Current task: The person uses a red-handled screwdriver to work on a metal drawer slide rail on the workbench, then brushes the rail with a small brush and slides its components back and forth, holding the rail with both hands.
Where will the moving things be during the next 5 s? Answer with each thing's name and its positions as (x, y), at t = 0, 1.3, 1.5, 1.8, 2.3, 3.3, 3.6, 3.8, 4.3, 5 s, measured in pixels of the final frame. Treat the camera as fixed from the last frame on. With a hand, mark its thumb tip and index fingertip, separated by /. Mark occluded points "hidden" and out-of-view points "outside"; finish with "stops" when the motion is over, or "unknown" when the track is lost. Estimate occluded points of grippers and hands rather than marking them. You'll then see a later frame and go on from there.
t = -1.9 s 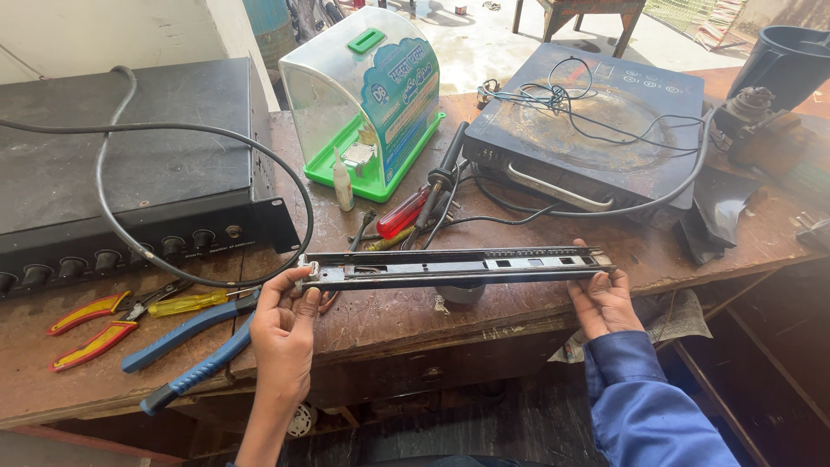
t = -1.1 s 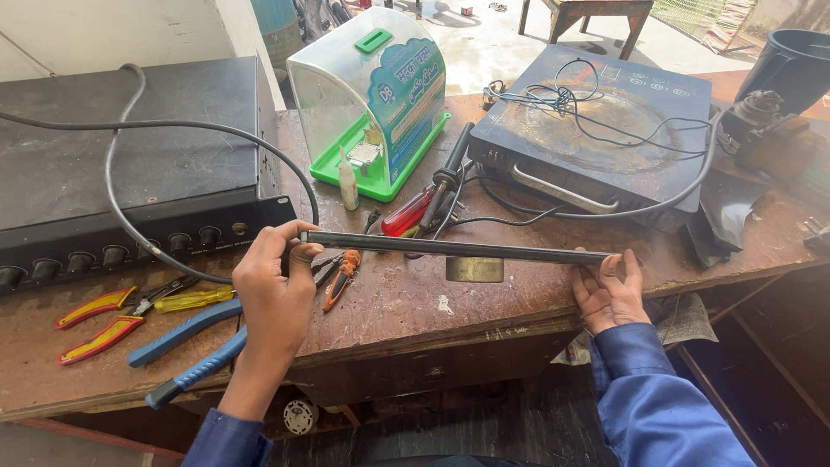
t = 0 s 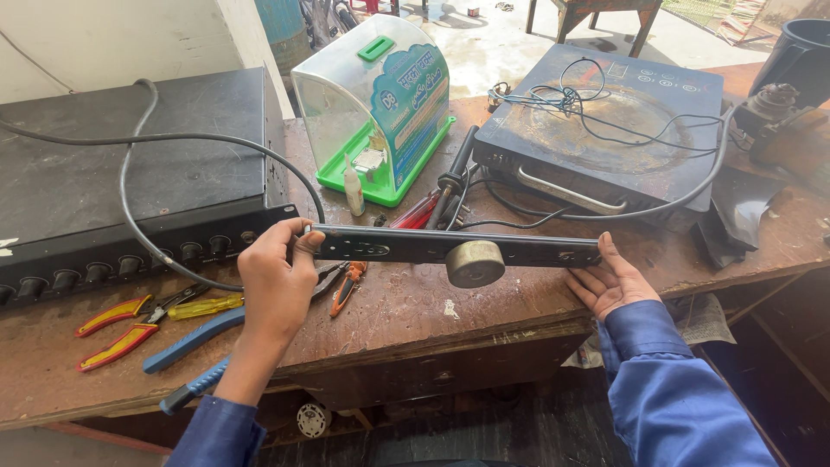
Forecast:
black metal drawer slide rail: (455, 248) (470, 276) (475, 277) (475, 277) (475, 282) (465, 286) stops
yellow-handled screwdriver: (214, 306) (214, 306) (214, 306) (214, 306) (214, 306) (160, 360) (429, 284) (454, 281) (457, 282) (470, 283)
left hand: (316, 231)/(311, 224) (336, 325)/(334, 307) (315, 333)/(304, 297) (278, 344)/(251, 305) (182, 317)/(159, 291) (129, 377)/(110, 371) (415, 294)/(406, 282) (447, 283)/(437, 271) (445, 292)/(444, 279) (432, 288)/(427, 267)
right hand: (606, 241)/(594, 249) (620, 251)/(604, 246) (612, 264)/(603, 252) (610, 265)/(601, 257) (604, 252)/(594, 256) (601, 260)/(584, 266) stops

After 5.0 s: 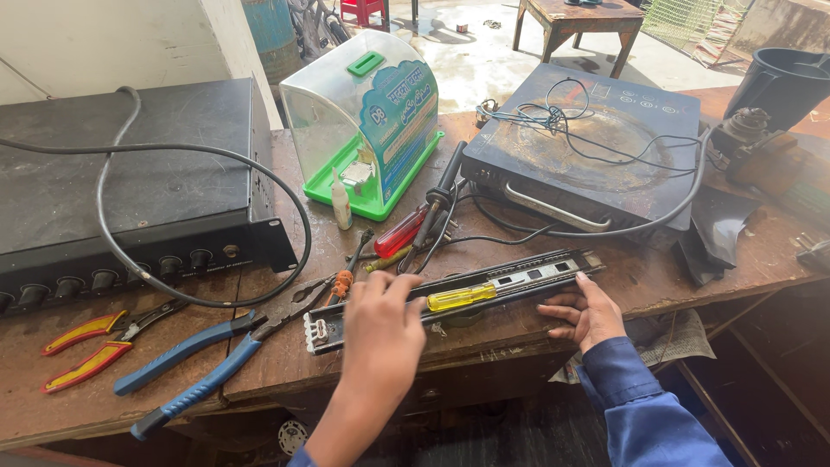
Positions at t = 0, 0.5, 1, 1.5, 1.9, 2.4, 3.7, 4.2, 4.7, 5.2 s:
black metal drawer slide rail: (451, 298) (454, 297) (462, 293) (462, 292) (466, 293) (476, 291) (475, 291) (451, 297) stops
yellow-handled screwdriver: (456, 298) (464, 295) (504, 285) (505, 286) (508, 288) (543, 285) (537, 285) (466, 294) (429, 301) (442, 299)
left hand: (419, 303)/(414, 282) (394, 341)/(384, 318) (444, 325)/(433, 325) (429, 314)/(420, 312) (430, 308)/(423, 310) (464, 301)/(457, 303) (454, 302)/(448, 297) (372, 311)/(368, 309) (317, 321)/(323, 318) (335, 320)/(342, 317)
right hand: (582, 274)/(565, 280) (583, 272)/(564, 277) (582, 273)/(567, 280) (585, 277)/(565, 281) (591, 284)/(565, 288) (594, 289)/(567, 289) (584, 295)/(561, 292) (584, 297)/(563, 293) (583, 295)/(562, 289) (581, 301)/(571, 296)

